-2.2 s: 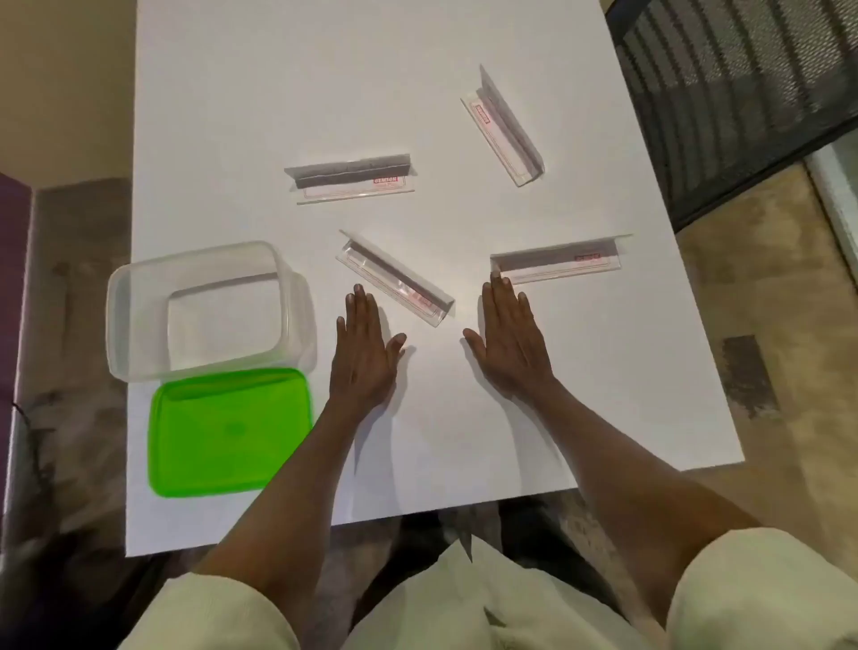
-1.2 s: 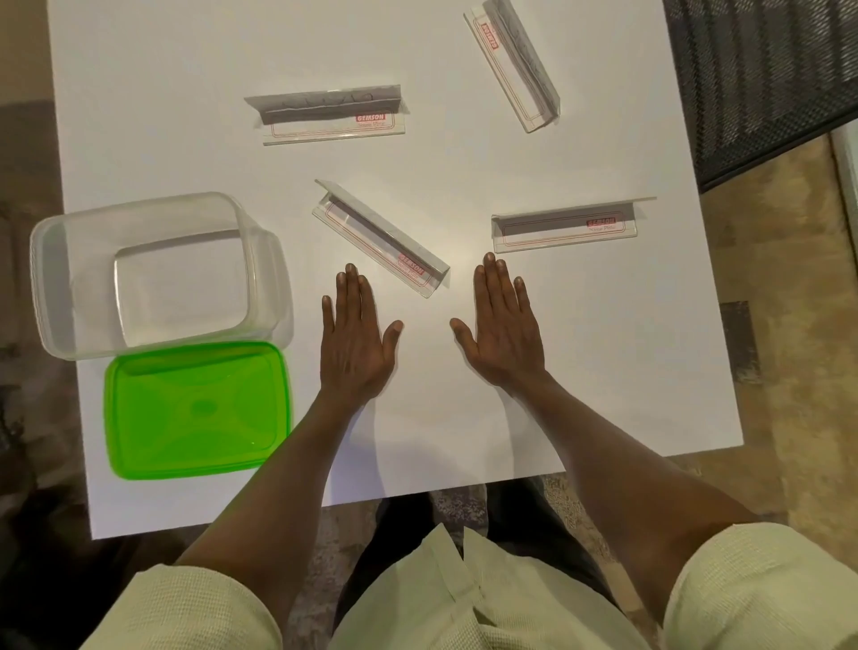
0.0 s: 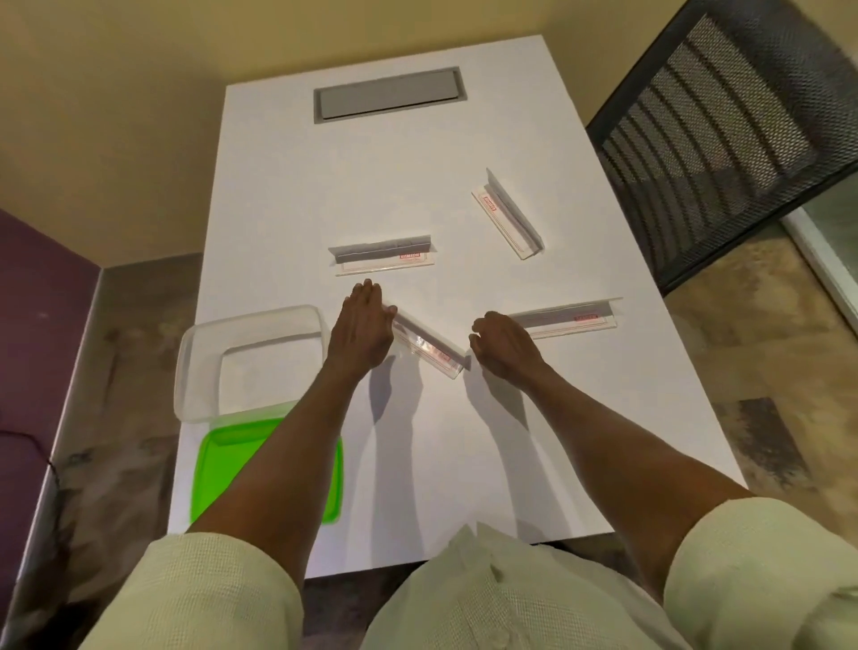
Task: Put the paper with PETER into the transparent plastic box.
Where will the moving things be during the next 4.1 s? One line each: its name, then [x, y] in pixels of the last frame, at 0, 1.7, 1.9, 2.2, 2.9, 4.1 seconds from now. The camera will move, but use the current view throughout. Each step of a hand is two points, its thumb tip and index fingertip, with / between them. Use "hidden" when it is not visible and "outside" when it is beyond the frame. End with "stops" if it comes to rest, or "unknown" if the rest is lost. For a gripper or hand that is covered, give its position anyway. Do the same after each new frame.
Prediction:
name plate reading PETER: [421, 339] [409, 308] [411, 278] [416, 253] [419, 292] [418, 309]
left hand: [387, 308]/[372, 286] [351, 268]/[354, 268] [343, 250]/[346, 249] [346, 254]/[359, 256] [360, 319]/[373, 315] [360, 323]/[348, 303]
right hand: [479, 330]/[484, 336] [460, 324]/[462, 325] [470, 293]/[466, 292] [476, 268]/[479, 272] [487, 287]/[480, 290] [487, 290]/[484, 295]

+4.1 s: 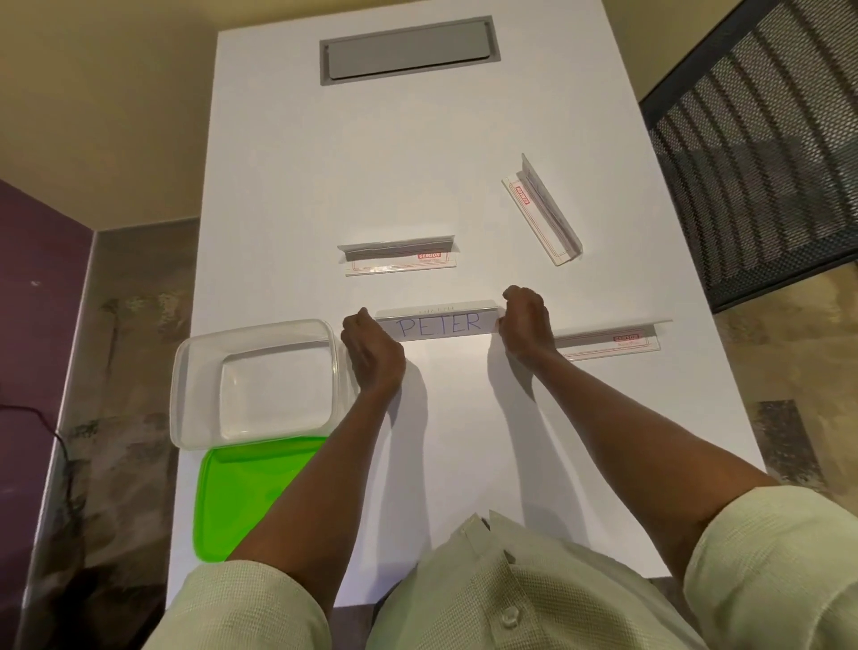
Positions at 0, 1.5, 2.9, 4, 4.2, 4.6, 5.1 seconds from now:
name plate reading PETER: [437, 322] [438, 318] [317, 314] [215, 408] [227, 405] [246, 412] [255, 421]
left hand: [374, 340]/[360, 315] [381, 311]/[388, 313] [216, 308]/[245, 281] [162, 406]/[178, 372] [184, 413]/[192, 378] [194, 413]/[212, 388] [200, 403]/[220, 401]
right hand: [517, 307]/[513, 310] [495, 317]/[489, 312] [404, 281]/[408, 267] [301, 383]/[301, 377] [302, 380]/[304, 365] [312, 383]/[308, 369] [314, 388]/[311, 387]

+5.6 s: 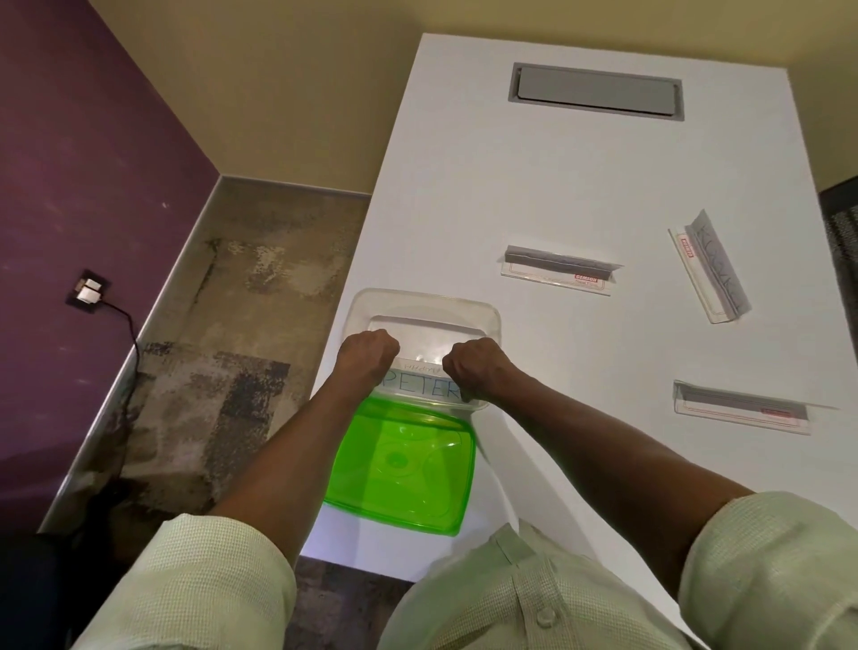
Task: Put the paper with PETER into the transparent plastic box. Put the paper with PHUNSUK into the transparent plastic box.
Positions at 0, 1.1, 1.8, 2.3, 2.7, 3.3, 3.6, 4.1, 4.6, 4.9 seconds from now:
name plate reading PHUNSUK: [743, 407] [743, 407] [743, 407] [743, 407] [743, 407] [743, 407] [746, 408] [756, 397] [764, 361] [754, 369]
left hand: [365, 350]/[378, 351] [449, 295]/[434, 249] [631, 296]/[624, 257] [727, 325]/[718, 287] [721, 346]/[699, 351] [696, 368]/[690, 383] [700, 376]/[687, 388] [710, 375]/[705, 380] [704, 357]/[700, 347] [695, 362]/[690, 353]
right hand: [466, 379]/[461, 366] [537, 316]/[544, 297] [748, 332]/[763, 311] [853, 366]/outside outside [847, 392]/[850, 402] [849, 404]/[834, 402] [856, 396]/[845, 394] [852, 396]/[842, 391] [840, 409]/[825, 398]

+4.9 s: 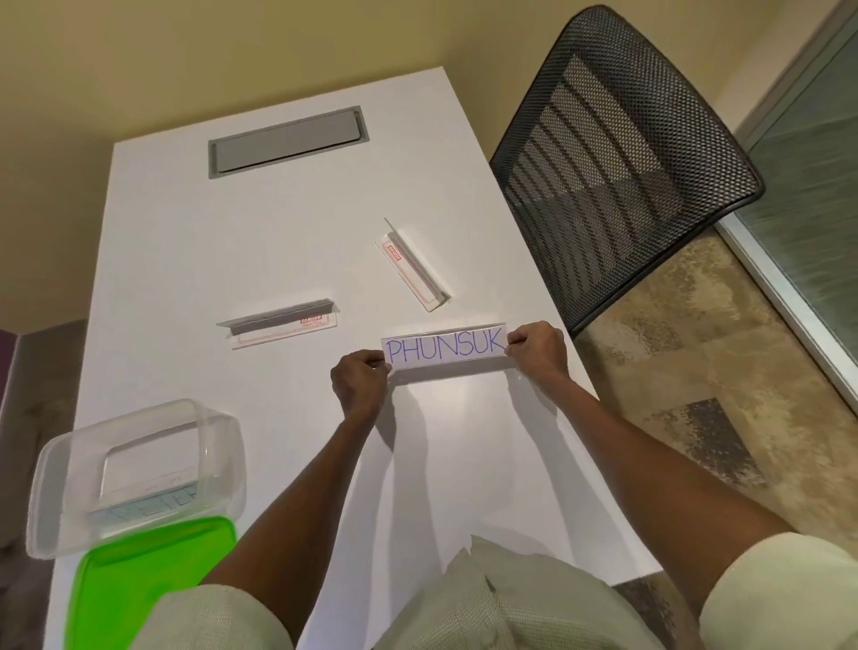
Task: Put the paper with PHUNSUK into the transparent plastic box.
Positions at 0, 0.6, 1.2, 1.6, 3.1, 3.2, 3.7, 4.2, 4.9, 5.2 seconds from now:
name plate reading PHUNSUK: [445, 347] [445, 356] [443, 356] [444, 355] [442, 352] [439, 347] [415, 315] [347, 317] [177, 374] [127, 401]
left hand: [386, 366]/[385, 358] [385, 374]/[390, 370] [376, 375]/[383, 357] [385, 360]/[394, 334] [386, 341]/[391, 340] [380, 337]/[387, 335] [340, 307]/[352, 297] [257, 320]/[275, 295] [62, 394]/[102, 392] [20, 417]/[56, 401]
right hand: [515, 352]/[506, 346] [512, 361]/[502, 362] [502, 358]/[509, 331] [504, 347]/[494, 324] [502, 332]/[494, 334] [498, 326]/[492, 327] [494, 296]/[486, 297] [440, 287]/[432, 289] [289, 331]/[286, 335] [231, 358]/[231, 356]

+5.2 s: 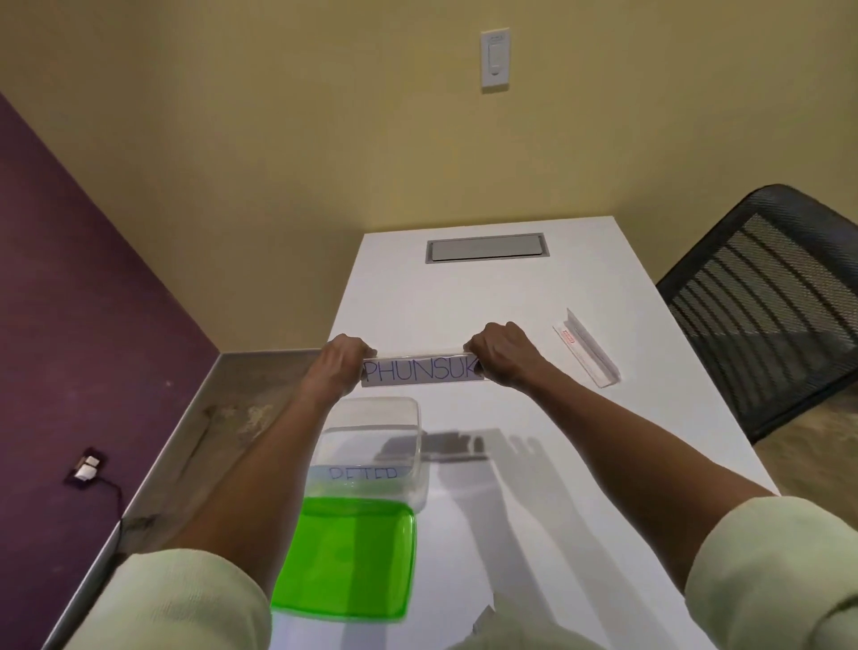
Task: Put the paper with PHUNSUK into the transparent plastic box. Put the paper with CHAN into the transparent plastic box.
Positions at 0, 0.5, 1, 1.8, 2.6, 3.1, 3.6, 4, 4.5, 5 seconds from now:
name plate reading PHUNSUK: [421, 369] [373, 393] [359, 415] [358, 435] [362, 442] [359, 440] [370, 443] stops
left hand: [356, 361]/[369, 361] [309, 379]/[326, 378] [304, 410]/[317, 400] [309, 411]/[318, 414] [319, 426]/[327, 427] [322, 420]/[324, 427] [336, 403]/[334, 398] [381, 387]/[372, 377] [441, 376]/[432, 365] [476, 373]/[466, 360]
right hand: [486, 361]/[485, 360] [432, 383]/[432, 379] [414, 400]/[410, 399] [397, 411]/[396, 416] [390, 416]/[391, 425] [386, 414]/[388, 422] [409, 396]/[410, 404] [466, 386]/[468, 395] [548, 382]/[556, 383] [595, 378]/[603, 382]

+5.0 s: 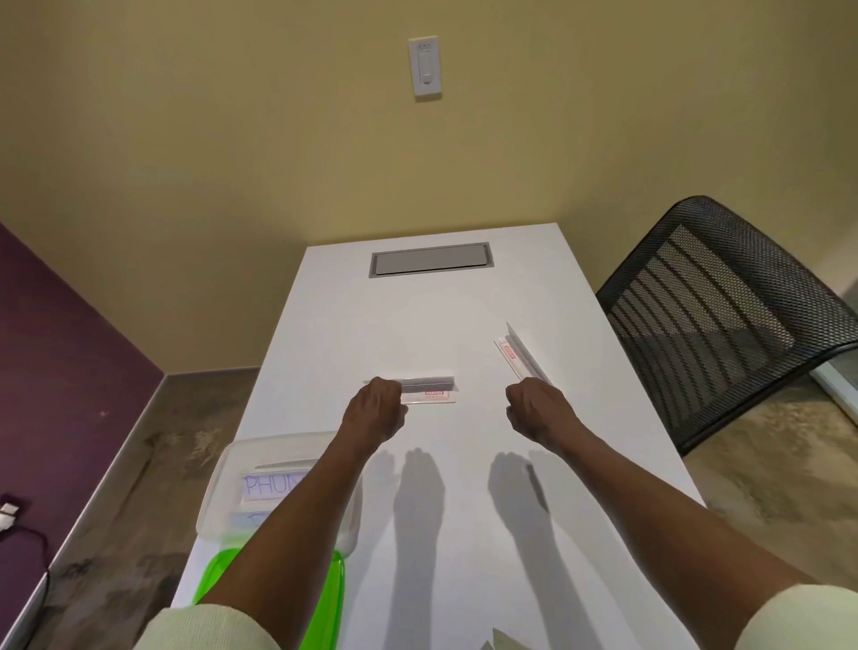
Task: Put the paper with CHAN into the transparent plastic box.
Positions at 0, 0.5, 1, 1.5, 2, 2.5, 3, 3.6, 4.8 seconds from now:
name plate reading CHAN: [413, 390] [413, 390] [413, 390] [413, 390] [411, 392] [412, 395] [416, 362] [425, 368] [431, 386]
left hand: [401, 406]/[392, 391] [390, 396]/[393, 402] [366, 387]/[363, 385] [339, 376]/[346, 379] [361, 370]/[357, 375] [364, 378]/[358, 379] [368, 363]/[371, 364] [374, 374]/[378, 370] [375, 387]/[379, 380]
right hand: [522, 405]/[528, 410] [519, 390]/[521, 395] [490, 378]/[493, 383] [466, 362]/[466, 368] [459, 367]/[465, 370] [454, 372]/[460, 375] [468, 360]/[467, 361] [472, 367]/[470, 369] [480, 388]/[480, 386]

